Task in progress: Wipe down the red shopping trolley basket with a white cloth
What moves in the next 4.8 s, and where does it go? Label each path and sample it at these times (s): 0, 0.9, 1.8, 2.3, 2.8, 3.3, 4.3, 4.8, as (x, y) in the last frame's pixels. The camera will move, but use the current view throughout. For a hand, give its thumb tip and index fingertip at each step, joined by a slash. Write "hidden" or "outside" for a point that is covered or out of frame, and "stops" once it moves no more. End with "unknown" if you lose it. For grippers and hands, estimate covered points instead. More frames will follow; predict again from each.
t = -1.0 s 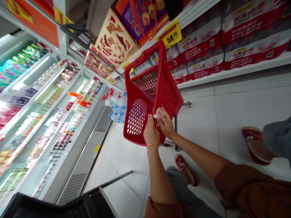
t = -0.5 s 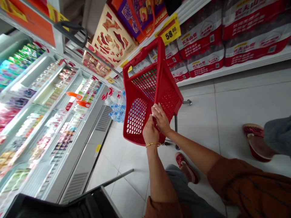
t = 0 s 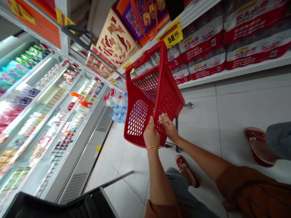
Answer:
red shopping trolley: (154, 102) (148, 106) (144, 105) stops
small white cloth: (161, 119) (152, 116) (151, 108) (148, 112) (152, 101) (148, 111) (151, 104) (154, 92)
left hand: (153, 128)/(153, 116) (149, 132)/(151, 120) (149, 124)/(148, 116) (150, 126)/(150, 115) (149, 127)/(149, 115) (151, 124)/(150, 115) stops
right hand: (164, 123)/(161, 117) (155, 119)/(148, 120) (155, 108)/(146, 108) (153, 116)/(144, 115) (157, 103)/(148, 102) (153, 116)/(145, 113) (156, 105)/(148, 106) (159, 93)/(150, 91)

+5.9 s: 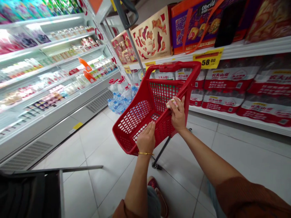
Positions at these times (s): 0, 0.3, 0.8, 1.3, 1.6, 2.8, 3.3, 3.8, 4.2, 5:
red shopping trolley: (156, 110) (157, 109) (161, 107) (166, 104) (171, 102) (176, 102) stops
small white cloth: (170, 104) (169, 111) (163, 124) (163, 126) (165, 131) (166, 128) (168, 133) (169, 120) (169, 119) (168, 128)
left hand: (151, 131)/(156, 121) (151, 130)/(156, 120) (156, 130)/(158, 121) (157, 131)/(159, 121) (156, 129)/(161, 119) (161, 128)/(166, 117) stops
right hand: (173, 108)/(168, 100) (171, 114)/(171, 105) (158, 131)/(161, 122) (160, 131)/(162, 125) (164, 135)/(165, 129) (163, 131)/(165, 126) (167, 137)/(168, 131) (164, 125)/(167, 118) (164, 123)/(167, 117) (166, 133)/(167, 127)

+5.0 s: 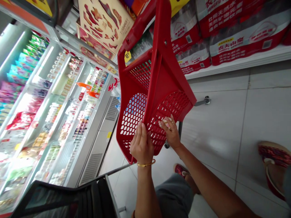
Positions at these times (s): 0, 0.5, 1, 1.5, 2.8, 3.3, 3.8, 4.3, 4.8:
small white cloth: (164, 122) (169, 125) (153, 114) (156, 111) (169, 120) (159, 108) (158, 109) (169, 117) (174, 115)
left hand: (148, 132)/(144, 122) (148, 132)/(144, 122) (147, 134)/(143, 123) (147, 134)/(144, 123) (149, 122)/(143, 110) (150, 119)/(144, 105) stops
right hand: (165, 127)/(160, 123) (170, 129)/(165, 125) (151, 122)/(147, 116) (152, 119)/(147, 114) (170, 127)/(166, 121) (155, 117)/(156, 108) (155, 118)/(150, 111) (167, 123)/(164, 117) (172, 122)/(174, 114)

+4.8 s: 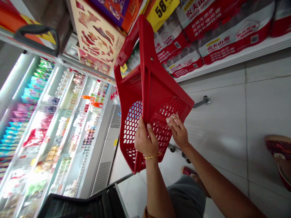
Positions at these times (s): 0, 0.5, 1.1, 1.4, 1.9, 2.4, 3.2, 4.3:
red shopping trolley: (150, 100) (149, 101) (148, 102) (148, 102) (148, 102) (148, 102) (149, 103) (144, 108)
small white cloth: (171, 119) (154, 112) (158, 112) (166, 115) (169, 115) (145, 117) (152, 95) (143, 101)
left hand: (148, 125)/(140, 116) (147, 128)/(141, 118) (145, 128)/(140, 119) (145, 128)/(140, 119) (145, 130)/(140, 121) (138, 136)/(139, 124) (139, 137)/(139, 124) (137, 140)/(139, 127)
right hand: (170, 125)/(170, 118) (144, 122)/(143, 111) (156, 119)/(153, 112) (164, 121)/(162, 115) (166, 121)/(166, 115) (145, 123)/(136, 119) (155, 98)/(147, 91) (143, 110)/(134, 108)

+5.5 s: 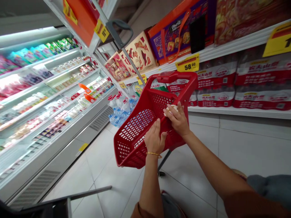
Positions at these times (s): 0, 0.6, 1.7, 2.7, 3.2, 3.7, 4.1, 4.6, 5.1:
red shopping trolley: (155, 121) (154, 123) (156, 124) (168, 118) stops
small white cloth: (170, 110) (177, 100) (173, 116) (176, 120) (173, 127) (180, 133) (176, 127) (177, 133) (184, 135)
left hand: (166, 132)/(159, 119) (169, 134)/(162, 119) (171, 135)/(162, 119) (176, 124)/(170, 113) (174, 125)/(168, 113) (175, 126)/(167, 114) (173, 125)/(170, 115) stops
right hand: (171, 116)/(163, 111) (176, 105)/(171, 97) (170, 123)/(174, 115) (172, 127)/(175, 118) (169, 132)/(165, 127) (177, 137)/(177, 130) (169, 131)/(170, 124) (173, 138)/(174, 131) (180, 140)/(183, 133)

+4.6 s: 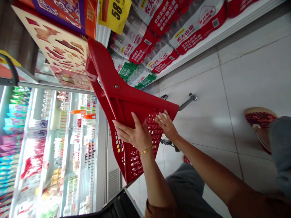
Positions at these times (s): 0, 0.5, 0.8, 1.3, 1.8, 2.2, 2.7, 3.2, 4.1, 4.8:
red shopping trolley: (130, 117) (129, 117) (130, 117) (129, 118) (129, 118) (129, 119) (128, 119) (129, 120) (119, 135) (119, 149)
small white cloth: (161, 117) (167, 117) (149, 114) (155, 115) (163, 115) (152, 113) (132, 102) (146, 106) (130, 115) (102, 101)
left hand: (145, 120)/(132, 113) (145, 120)/(133, 113) (143, 122)/(133, 113) (143, 121)/(133, 114) (144, 122)/(133, 115) (143, 122)/(131, 116) (142, 123)/(123, 120) (143, 123)/(123, 119) (129, 130)/(120, 120) (130, 138)/(121, 127)
right hand: (160, 123)/(154, 119) (167, 123)/(163, 117) (147, 123)/(140, 118) (157, 121)/(152, 116) (164, 122)/(159, 117) (154, 118)/(152, 114) (132, 111)/(118, 109) (146, 114)/(135, 110) (134, 123)/(119, 125) (115, 107)/(95, 110)

